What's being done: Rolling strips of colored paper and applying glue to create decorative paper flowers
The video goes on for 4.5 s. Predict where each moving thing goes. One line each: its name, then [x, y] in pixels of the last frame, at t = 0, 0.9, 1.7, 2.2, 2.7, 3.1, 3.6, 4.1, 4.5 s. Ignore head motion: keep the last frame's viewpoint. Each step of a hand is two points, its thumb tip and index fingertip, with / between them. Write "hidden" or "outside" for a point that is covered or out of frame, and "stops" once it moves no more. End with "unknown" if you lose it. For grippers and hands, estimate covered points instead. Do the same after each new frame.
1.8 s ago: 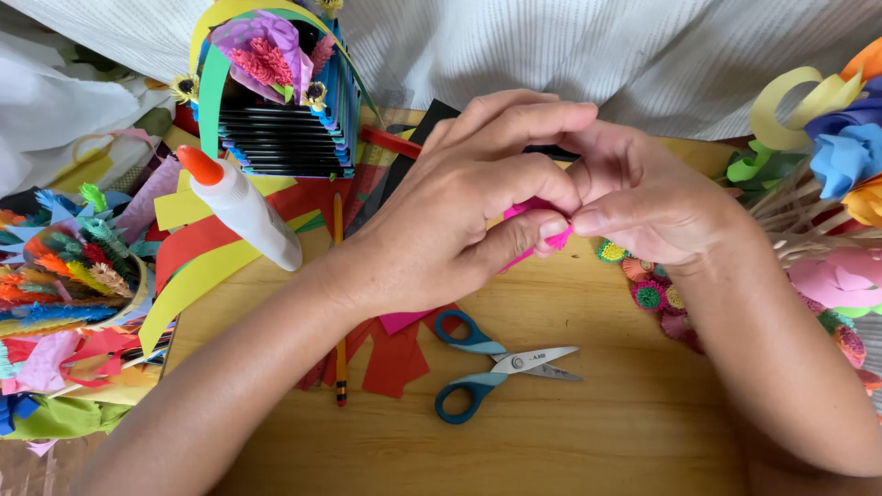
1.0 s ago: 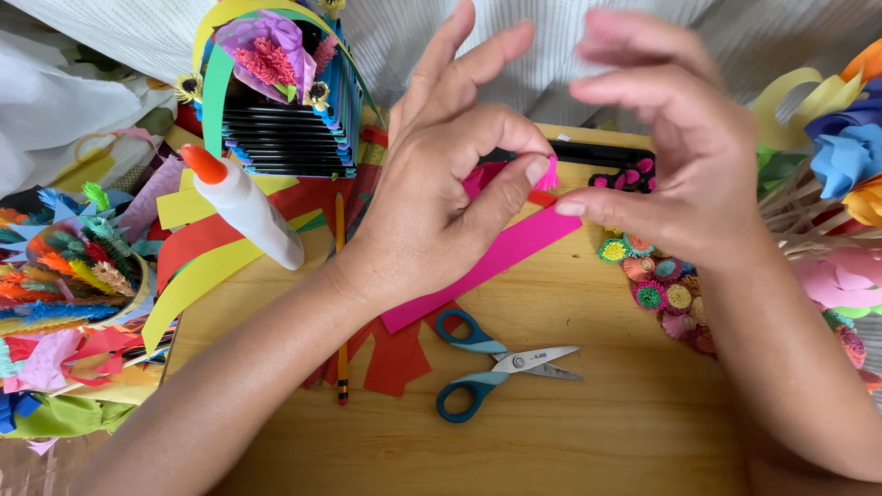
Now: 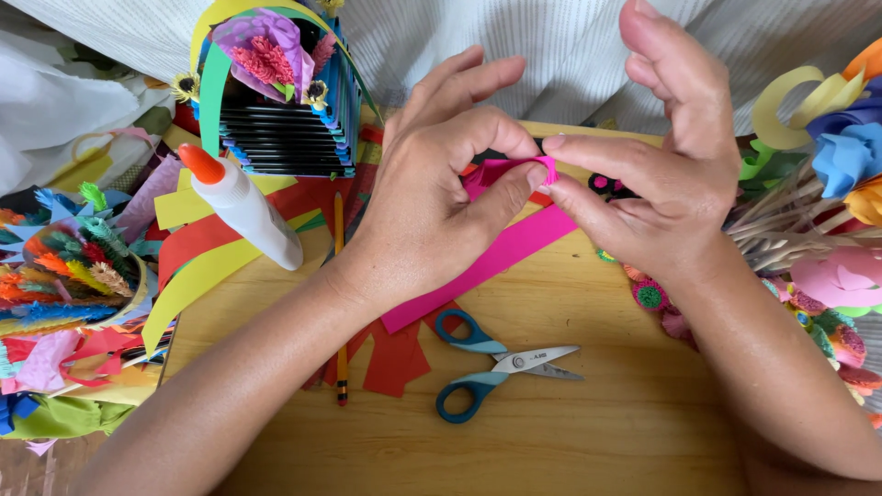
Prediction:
fringed pink paper strip coil: [544, 171] [553, 191] [552, 183] [548, 177] [547, 177] [556, 179] [548, 176] stops
left hand: [542, 176]/[537, 170] [545, 189]/[557, 188] [547, 176]/[546, 181] [543, 176]/[544, 171] [554, 173]/[545, 162] [553, 171]/[545, 179] [544, 171]/[546, 169] [551, 166]/[541, 162] [540, 162]/[532, 167]
right hand: [549, 160]/[549, 146] [547, 211]/[551, 169] [550, 196]/[555, 157] [536, 204]/[545, 149] [547, 164]/[541, 150] [557, 196]/[558, 150] [536, 195]/[552, 130] [548, 152]/[549, 143] [539, 176]/[548, 146]

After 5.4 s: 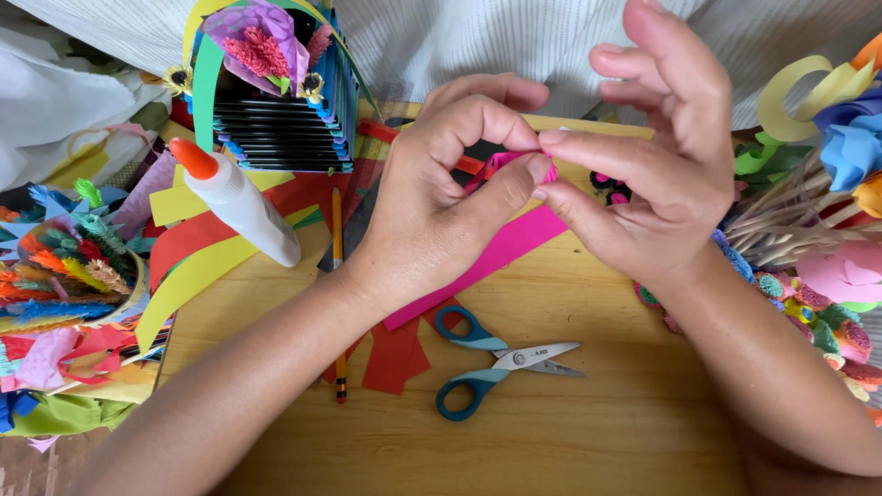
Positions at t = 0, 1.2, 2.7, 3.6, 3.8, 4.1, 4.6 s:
left hand: [551, 160]/[540, 167] [543, 160]/[548, 159] [540, 172]/[554, 163] [536, 160]/[530, 163] [543, 162]/[535, 166] [545, 169]/[557, 165] [532, 152]/[539, 154]
right hand: [547, 178]/[546, 140] [539, 181]/[544, 133] [535, 196]/[549, 155] [533, 172]/[540, 142] [540, 188]/[550, 147] [543, 194]/[554, 153] [529, 162]/[541, 128]

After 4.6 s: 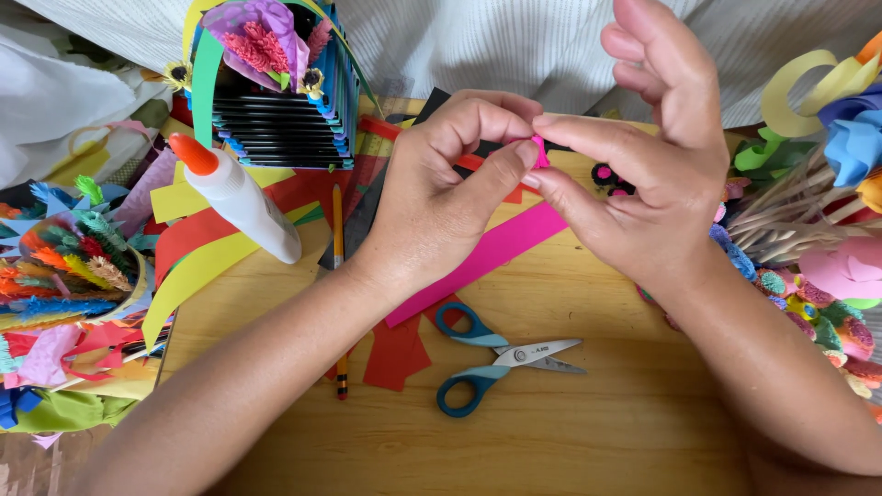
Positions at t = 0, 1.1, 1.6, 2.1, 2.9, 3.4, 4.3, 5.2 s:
fringed pink paper strip coil: [539, 153] [540, 161] [531, 169] [527, 182] [543, 171] [540, 160] [539, 157] [543, 172]
left hand: [531, 149]/[538, 150] [534, 163]/[523, 173] [512, 158]/[504, 166] [523, 161]/[520, 171] [533, 166]/[545, 159] [531, 155]/[538, 155] [524, 146]/[525, 148] [529, 153]/[531, 167]
right hand: [529, 159]/[540, 125] [543, 155]/[539, 133] [525, 156]/[531, 147] [528, 194]/[534, 158] [532, 196]/[540, 151] [534, 187]/[542, 130] [550, 146]/[541, 131] [542, 193]/[549, 149]

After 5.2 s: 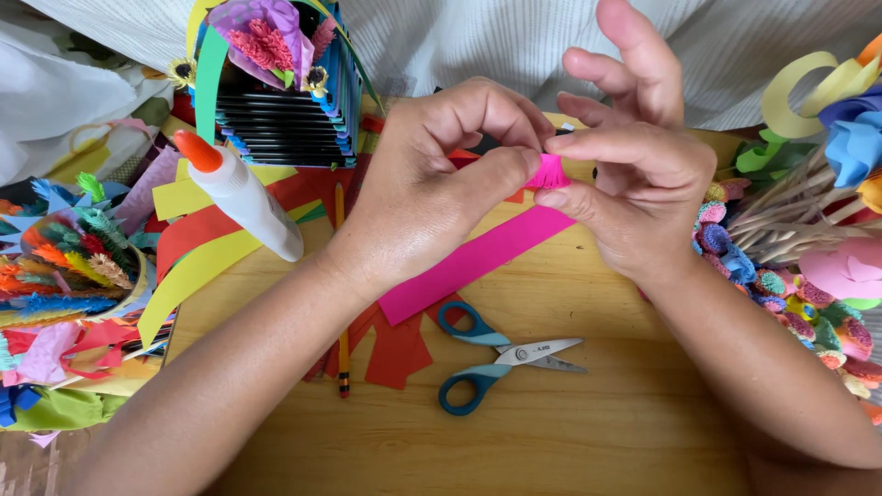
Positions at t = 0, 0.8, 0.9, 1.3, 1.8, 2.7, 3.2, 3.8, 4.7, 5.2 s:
fringed pink paper strip coil: [549, 171] [553, 172] [553, 171] [547, 162] [547, 161] [559, 166] [543, 163] [550, 153] [545, 156] [547, 163]
left hand: [535, 152]/[537, 166] [551, 160]/[553, 156] [548, 162]/[563, 155] [546, 153]/[539, 165] [544, 147]/[542, 155] [552, 156]/[559, 157] [541, 150]/[538, 158] [547, 162]/[540, 162] [545, 145]/[528, 161] [550, 150]/[531, 163]
right hand: [547, 192]/[554, 149] [544, 187]/[552, 147] [540, 192]/[550, 147] [536, 182]/[551, 116] [536, 163]/[547, 138] [545, 179]/[561, 143] [542, 161]/[542, 136] [553, 156]/[552, 129] [538, 159]/[543, 131] [527, 169]/[542, 137]

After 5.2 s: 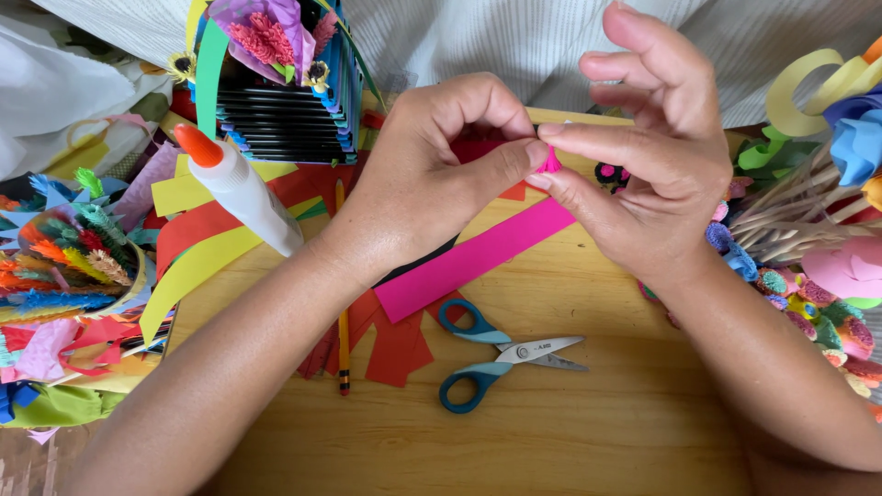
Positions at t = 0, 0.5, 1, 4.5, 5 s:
fringed pink paper strip coil: [550, 160] [554, 161] [554, 162] [465, 189] [467, 192]
left hand: [553, 147]/[534, 159] [558, 154]/[551, 157] [552, 151]/[552, 155] unknown
right hand: [530, 166]/[546, 134] [535, 182]/[555, 121] [540, 165]/[553, 131] [474, 207]/[484, 184] [479, 213]/[486, 190]

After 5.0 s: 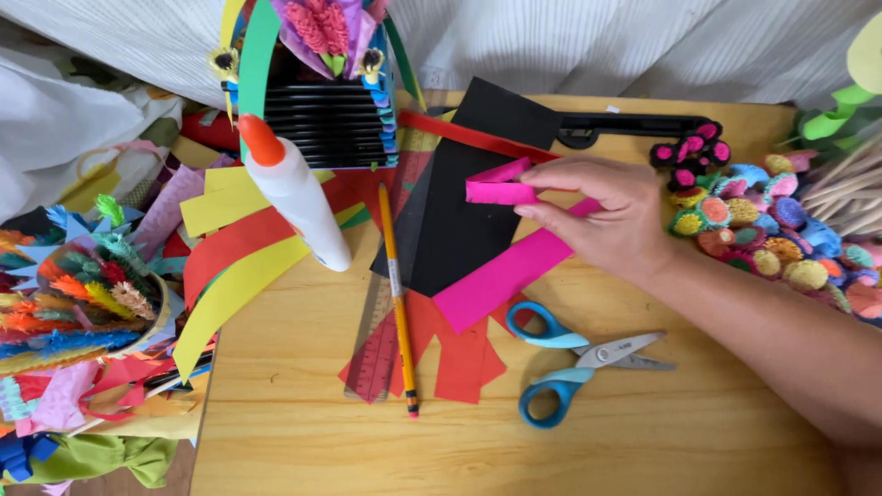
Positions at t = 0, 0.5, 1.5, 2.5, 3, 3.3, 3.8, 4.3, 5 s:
fringed pink paper strip coil: [507, 187] [552, 191] [574, 225] [573, 246] [561, 242] [557, 243] [555, 239] [560, 241] [550, 234]
right hand: [520, 209]/[528, 182] [554, 211]/[563, 180] [572, 236]/[567, 208] [562, 259]/[558, 224] [551, 242]/[549, 213] [551, 233]/[551, 217] [551, 240]/[549, 218] [559, 247]/[553, 219] [560, 250]/[559, 170]

